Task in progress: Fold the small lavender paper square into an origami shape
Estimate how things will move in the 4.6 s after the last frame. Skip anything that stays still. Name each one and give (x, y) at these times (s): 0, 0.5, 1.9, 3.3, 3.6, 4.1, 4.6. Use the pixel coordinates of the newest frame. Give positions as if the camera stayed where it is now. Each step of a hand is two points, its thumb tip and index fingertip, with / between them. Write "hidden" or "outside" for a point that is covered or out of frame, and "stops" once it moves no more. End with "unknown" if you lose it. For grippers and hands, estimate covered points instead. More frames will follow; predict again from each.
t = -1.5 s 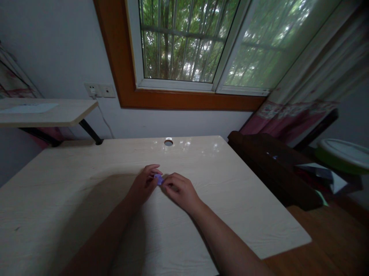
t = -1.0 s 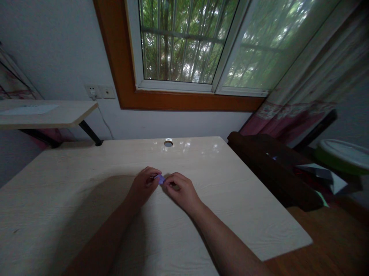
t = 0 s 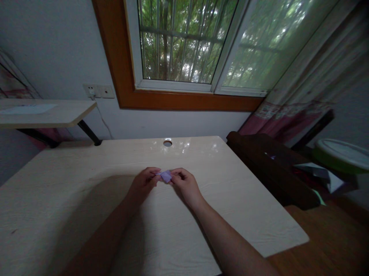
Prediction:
left hand: (159, 177)/(161, 172) (161, 178)/(162, 176) (160, 181)/(163, 180) (162, 183)/(165, 175) (163, 184)/(165, 176) (162, 186)/(166, 171) (161, 183)/(165, 175)
right hand: (169, 176)/(170, 175) (167, 182)/(168, 176) (166, 183)/(165, 179) (165, 181)/(166, 178) (166, 183)/(166, 179) (165, 184)/(165, 181) (167, 182)/(167, 175)

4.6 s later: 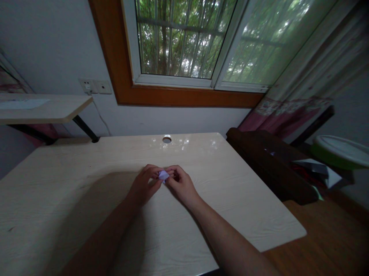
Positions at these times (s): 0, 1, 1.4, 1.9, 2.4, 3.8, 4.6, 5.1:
left hand: (160, 179)/(164, 172) (160, 177)/(160, 167) (160, 178)/(165, 175) (158, 176)/(157, 176) (159, 177)/(158, 175) (162, 177)/(162, 173) stops
right hand: (167, 178)/(166, 172) (163, 180)/(163, 179) (163, 179)/(165, 176) (161, 184)/(165, 175) (166, 179)/(166, 175) (166, 178)/(165, 175) (165, 179)/(163, 175) (168, 175)/(167, 175)

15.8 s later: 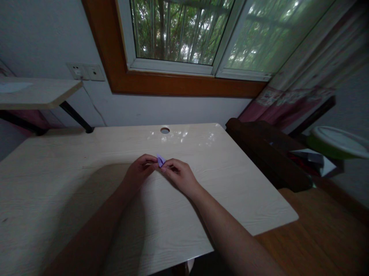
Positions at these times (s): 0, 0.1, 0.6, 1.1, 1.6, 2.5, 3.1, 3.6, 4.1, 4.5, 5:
folded lavender origami paper: (160, 162) (160, 162) (159, 163) (162, 167) (161, 169) stops
left hand: (159, 165)/(157, 162) (159, 165)/(158, 162) (159, 163)/(157, 164) (161, 166)/(159, 166) stops

